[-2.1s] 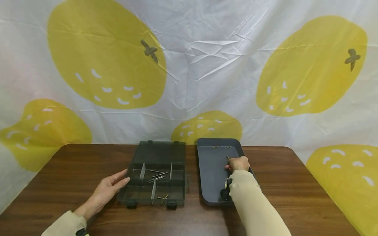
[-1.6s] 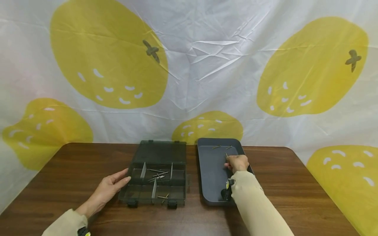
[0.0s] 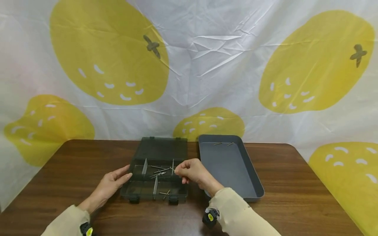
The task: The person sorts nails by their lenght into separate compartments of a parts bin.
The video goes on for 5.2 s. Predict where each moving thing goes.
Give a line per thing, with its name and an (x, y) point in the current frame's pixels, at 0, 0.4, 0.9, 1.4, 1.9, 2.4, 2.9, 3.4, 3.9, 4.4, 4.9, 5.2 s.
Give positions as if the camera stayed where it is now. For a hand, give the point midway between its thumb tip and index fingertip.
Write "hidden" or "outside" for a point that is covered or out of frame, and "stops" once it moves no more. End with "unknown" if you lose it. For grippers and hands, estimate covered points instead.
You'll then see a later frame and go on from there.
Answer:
short metal nail: (172, 169) (167, 182) (166, 192) (173, 195) (173, 195) hidden hidden hidden hidden hidden hidden hidden
right hand: (178, 169) (175, 181) (174, 187) (177, 175) (218, 133) (231, 142) (231, 144) (227, 144) stops

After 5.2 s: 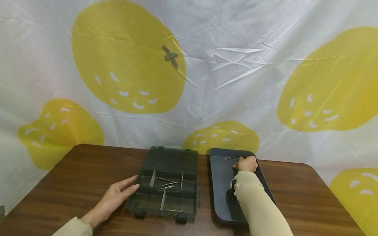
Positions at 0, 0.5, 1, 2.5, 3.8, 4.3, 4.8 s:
right hand: (240, 157) (240, 159) (240, 158) (242, 157) (244, 162) (246, 163) (242, 167)

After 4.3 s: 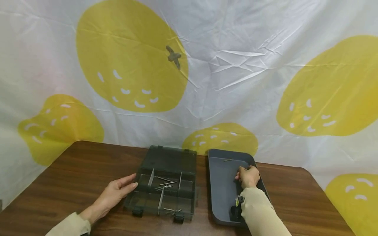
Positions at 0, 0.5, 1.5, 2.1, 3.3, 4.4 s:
short metal nail: hidden hidden hidden (238, 173) (185, 168) (170, 204)
right hand: (244, 165) (240, 168) (242, 175) (239, 174) (189, 170) (177, 197)

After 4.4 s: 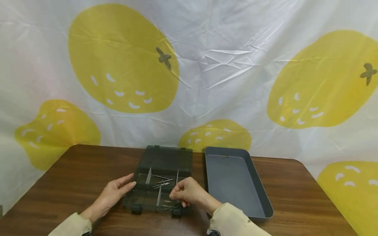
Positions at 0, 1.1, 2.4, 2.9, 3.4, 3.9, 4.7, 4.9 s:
short metal nail: (224, 157) hidden (224, 156) (223, 156) (221, 157) (221, 158) (219, 153) (217, 150)
right hand: (174, 193) (221, 149) (227, 154) (227, 154) (225, 155) (225, 157) (224, 155) (222, 151)

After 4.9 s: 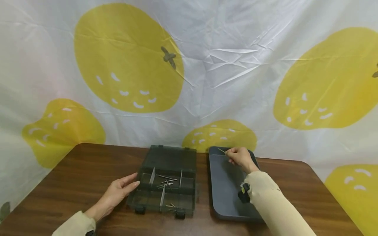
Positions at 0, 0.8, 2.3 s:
short metal nail: (221, 150) (189, 173) (180, 207)
left hand: (144, 174) (144, 173) (141, 166)
right hand: (226, 152) (196, 174) (194, 182)

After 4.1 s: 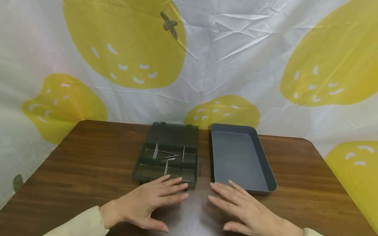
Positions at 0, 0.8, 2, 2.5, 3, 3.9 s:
translucent dark parts bin lid: (174, 134) (174, 134) (171, 129) (170, 127) (168, 127) (162, 141)
left hand: (182, 204) (145, 130) (151, 130) (150, 128) (147, 129) (137, 136)
right hand: (217, 205) (202, 134) (200, 132) (200, 129) (200, 129) (203, 140)

